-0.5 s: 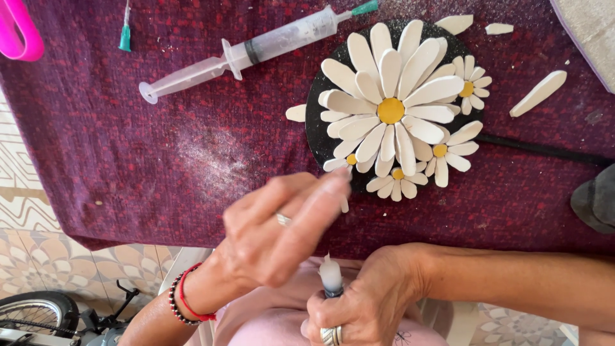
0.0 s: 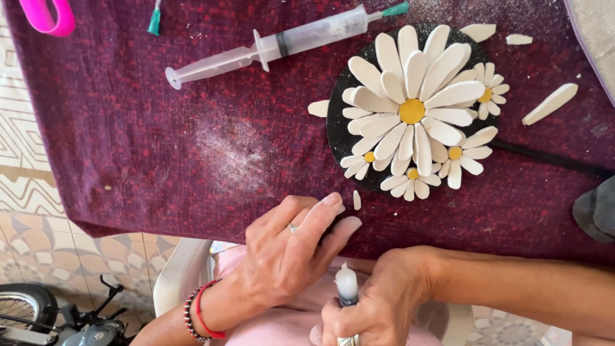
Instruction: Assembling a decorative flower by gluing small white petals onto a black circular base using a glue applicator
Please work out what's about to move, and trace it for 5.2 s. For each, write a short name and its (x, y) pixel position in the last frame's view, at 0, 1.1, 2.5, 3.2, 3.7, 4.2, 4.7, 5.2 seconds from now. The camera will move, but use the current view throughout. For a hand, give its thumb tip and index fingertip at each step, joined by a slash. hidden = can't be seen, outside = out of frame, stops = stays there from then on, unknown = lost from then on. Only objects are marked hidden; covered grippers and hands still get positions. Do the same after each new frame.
small white petal: (357, 200) (357, 200) (365, 181) (367, 178) (371, 176) (374, 172) stops
left hand: (353, 220)/(335, 200) (356, 209)/(334, 185) (352, 197)/(327, 166) (359, 195)/(339, 168) (356, 220)/(371, 196) (359, 219)/(374, 192) (357, 224)/(371, 189) (353, 220)/(367, 185)
right hand: (335, 336)/(327, 328) (329, 324)/(316, 321) (337, 326)/(333, 318) (338, 323)/(338, 315) (338, 329)/(342, 323) (340, 323)/(347, 320) stops

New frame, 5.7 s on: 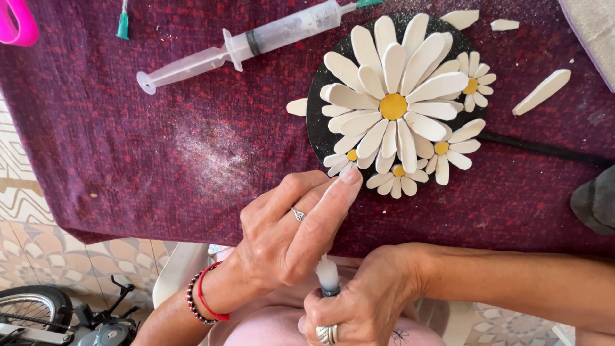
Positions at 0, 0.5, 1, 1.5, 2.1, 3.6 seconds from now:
small glue syringe with white tip: (328, 278) (333, 291) (330, 285) (328, 282) (326, 279) (324, 277)
left hand: (330, 210)/(349, 181) (353, 211)/(369, 190) (366, 214)/(386, 200) (353, 216)/(358, 204) (352, 197)/(350, 174) (353, 190)/(363, 162)

